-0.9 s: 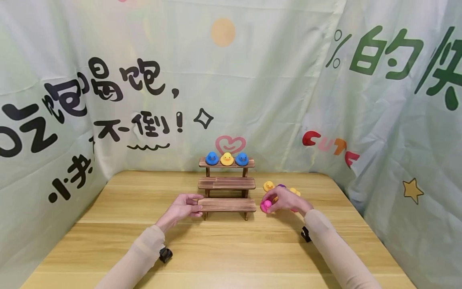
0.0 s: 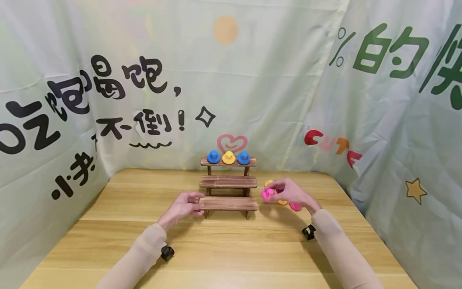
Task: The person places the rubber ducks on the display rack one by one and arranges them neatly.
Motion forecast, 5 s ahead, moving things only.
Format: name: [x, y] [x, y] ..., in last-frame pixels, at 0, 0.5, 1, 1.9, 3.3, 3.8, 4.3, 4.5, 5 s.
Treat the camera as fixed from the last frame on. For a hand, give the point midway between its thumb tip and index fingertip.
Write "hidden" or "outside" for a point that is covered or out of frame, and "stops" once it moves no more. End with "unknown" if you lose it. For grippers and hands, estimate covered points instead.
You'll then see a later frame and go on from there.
pink rubber duck: [269, 195] [260, 188] [247, 183] [226, 178] [215, 180] stops
right hand: [270, 197] [262, 190] [249, 184] [228, 178] [216, 178] [215, 178] [215, 178] [216, 176] [224, 178]

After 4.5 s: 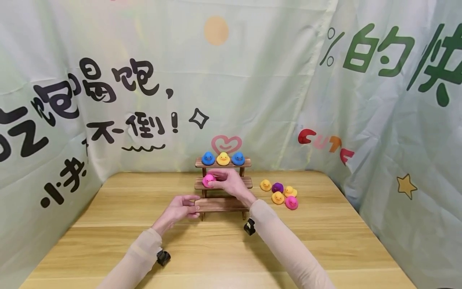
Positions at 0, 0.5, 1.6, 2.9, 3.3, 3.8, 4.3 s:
right hand: [211, 178] [219, 179] [255, 178] [280, 193] [281, 197] [279, 200] [275, 195]

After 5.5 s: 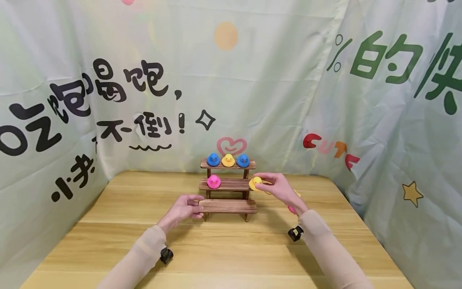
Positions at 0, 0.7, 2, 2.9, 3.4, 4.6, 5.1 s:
yellow rubber duck: [256, 184] [234, 183] [229, 182] stops
right hand: [258, 181] [237, 181] [231, 181] [244, 180] [251, 179] [274, 189] [291, 197]

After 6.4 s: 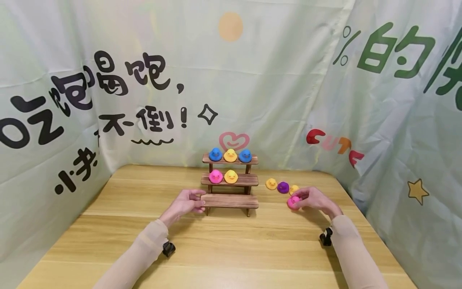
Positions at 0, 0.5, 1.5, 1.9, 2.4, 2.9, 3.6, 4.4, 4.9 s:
pink rubber duck: [294, 202] [282, 201] [273, 185] [267, 184] [256, 177] [247, 176] stops
right hand: [297, 203] [285, 202] [276, 186] [272, 182] [261, 176] [250, 175] [250, 176] [267, 171] [274, 178]

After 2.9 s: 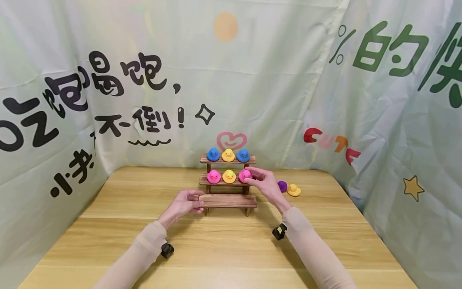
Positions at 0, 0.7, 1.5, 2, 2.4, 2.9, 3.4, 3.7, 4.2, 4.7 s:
yellow rubber duck: [269, 184] [269, 184] [269, 184] [269, 184] [270, 184] [265, 188] stops
right hand: [248, 174] [248, 175] [265, 171] [272, 177] [272, 179] [267, 184] [264, 191] stops

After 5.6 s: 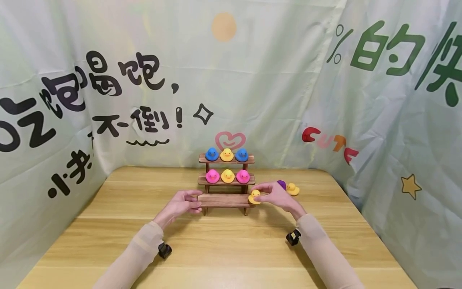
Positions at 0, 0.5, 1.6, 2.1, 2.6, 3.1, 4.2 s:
yellow rubber duck: [255, 197] [247, 197] [227, 198] [222, 197] [215, 197] stops
right hand: [256, 196] [250, 195] [228, 198] [224, 197] [217, 197] [213, 198] [212, 198]

